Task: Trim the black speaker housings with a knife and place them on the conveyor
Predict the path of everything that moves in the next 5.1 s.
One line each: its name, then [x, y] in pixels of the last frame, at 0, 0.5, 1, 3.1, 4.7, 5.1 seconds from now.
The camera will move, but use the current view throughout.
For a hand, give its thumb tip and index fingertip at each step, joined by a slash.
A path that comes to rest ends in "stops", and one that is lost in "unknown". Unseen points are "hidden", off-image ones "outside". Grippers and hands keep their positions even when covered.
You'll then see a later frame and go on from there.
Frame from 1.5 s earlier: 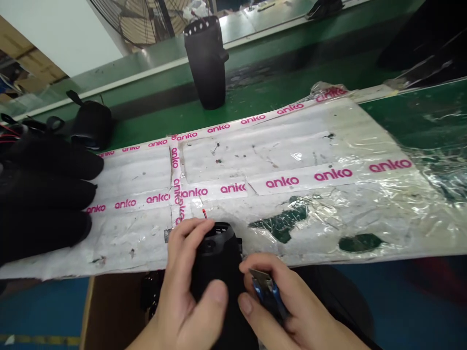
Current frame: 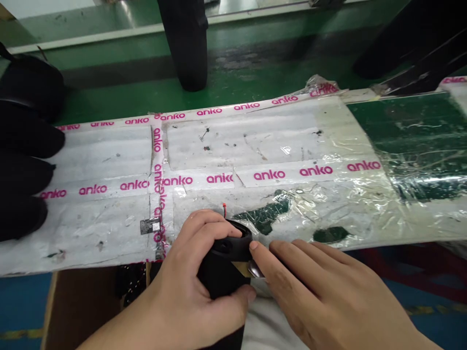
black speaker housing: [221, 282] [220, 280] [221, 280] [185, 287] [214, 284] [223, 283]
blue utility knife: [256, 270] [255, 268] [255, 268] [305, 236] [280, 288] [261, 284]
left hand: [234, 277]/[243, 237] [233, 278]/[242, 239] [234, 276]/[241, 238] [168, 263]/[186, 228] [196, 256]/[202, 213] [229, 262]/[209, 220]
right hand: [288, 269]/[252, 249] [286, 268]/[248, 248] [283, 268]/[248, 247] [297, 234]/[287, 226] [276, 285]/[251, 269] [271, 282]/[244, 270]

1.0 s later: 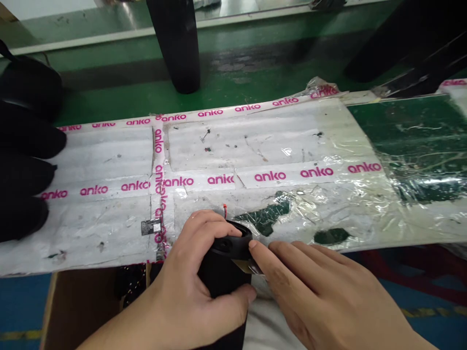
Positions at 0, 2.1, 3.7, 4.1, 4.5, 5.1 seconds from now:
black speaker housing: [223, 282] [187, 289] [216, 286] [225, 284] [226, 284] [223, 274]
blue utility knife: [256, 269] [306, 237] [281, 289] [262, 286] [248, 267] [263, 258]
left hand: [235, 278]/[242, 240] [169, 265]/[187, 229] [197, 258]/[203, 214] [230, 264]/[210, 222] [231, 261]/[220, 219] [230, 261]/[225, 220]
right hand: [285, 270]/[249, 248] [297, 235]/[288, 228] [277, 287]/[252, 271] [273, 283]/[245, 271] [265, 270]/[241, 263] [282, 279]/[248, 262]

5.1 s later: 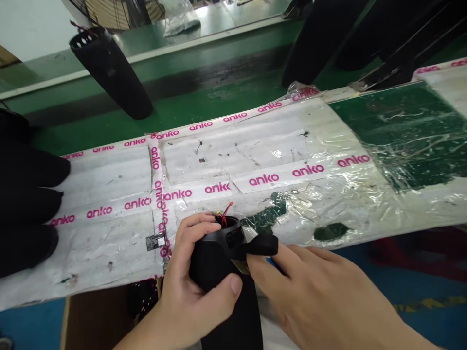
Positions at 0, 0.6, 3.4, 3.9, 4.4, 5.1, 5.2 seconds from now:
black speaker housing: [225, 282] [221, 296] hidden hidden hidden hidden hidden
black speaker housing: [113, 74] [113, 74] [62, 132] [186, 261] [220, 285] [227, 281] [228, 280]
blue utility knife: [264, 262] [260, 265] hidden hidden [298, 248] [278, 254] [280, 253]
left hand: [232, 268]/[221, 230] [207, 257]/[199, 225] [80, 122]/[23, 92] [185, 256]/[156, 200] [233, 269]/[204, 204] [252, 290]/[237, 209] [254, 293]/[242, 213]
right hand: [284, 282]/[249, 268] [290, 270]/[274, 273] unknown

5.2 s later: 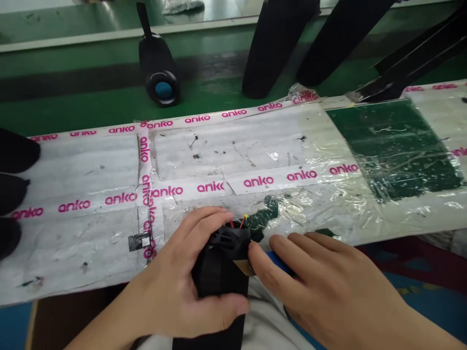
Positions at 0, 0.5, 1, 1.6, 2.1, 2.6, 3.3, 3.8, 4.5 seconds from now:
black speaker housing: [217, 287] [221, 283] [218, 286] [224, 288] [238, 294] [250, 296] [250, 285] [247, 276] [258, 298]
blue utility knife: [273, 261] [272, 253] [270, 262] [274, 253] [302, 287] [316, 297] [283, 277] [277, 266] [381, 302]
left hand: [244, 302]/[238, 218] [239, 284]/[242, 233] [235, 283]/[231, 238] [240, 278]/[243, 237] [239, 290]/[239, 214] [268, 297]/[250, 232] [272, 298]/[253, 237] [267, 299]/[256, 240] [280, 286]/[249, 233]
right hand: [280, 261]/[249, 253] [297, 285]/[263, 267] [291, 283]/[249, 258] [300, 287]/[271, 276] [261, 294]/[267, 260] [297, 293]/[285, 265] [304, 275]/[278, 258] [324, 281]/[283, 260] [329, 294]/[317, 268]

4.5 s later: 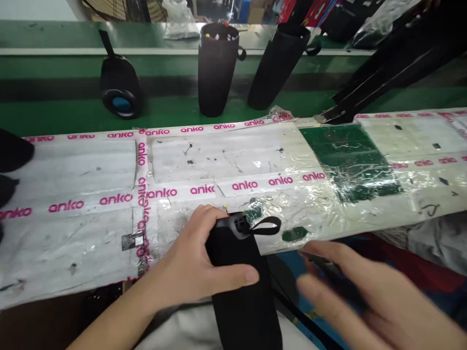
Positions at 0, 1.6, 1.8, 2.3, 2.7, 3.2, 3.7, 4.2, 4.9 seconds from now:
black speaker housing: [241, 282] [215, 291] [216, 290] [215, 287] [216, 284] [223, 284] [219, 290] [218, 289] [218, 284]
blue utility knife: [330, 272] hidden [262, 274] [254, 269] [251, 270] [253, 264] [296, 279] [252, 264] [249, 261]
left hand: [259, 269]/[235, 228] [229, 276]/[229, 234] [224, 282]/[234, 235] [221, 282]/[235, 239] [223, 281]/[236, 246] [231, 274]/[241, 244] [232, 268]/[231, 242] [232, 271]/[232, 248] [231, 274]/[232, 249]

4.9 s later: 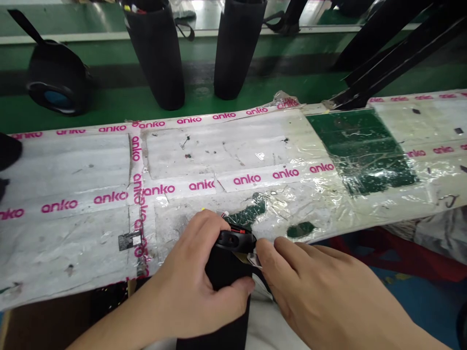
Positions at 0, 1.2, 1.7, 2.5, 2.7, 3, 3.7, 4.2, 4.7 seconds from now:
black speaker housing: [220, 287] [234, 292] [264, 288] [231, 290] [226, 286] [229, 279] [228, 276] stops
blue utility knife: [255, 261] hidden [307, 282] [294, 271] [264, 268] [257, 262] stops
left hand: [235, 275]/[236, 250] [249, 246]/[238, 237] [291, 312]/[267, 233] [246, 265]/[236, 244] [239, 270]/[229, 242] [236, 271]/[231, 240] [240, 271]/[233, 238] [237, 273]/[232, 247] [237, 272]/[232, 244]

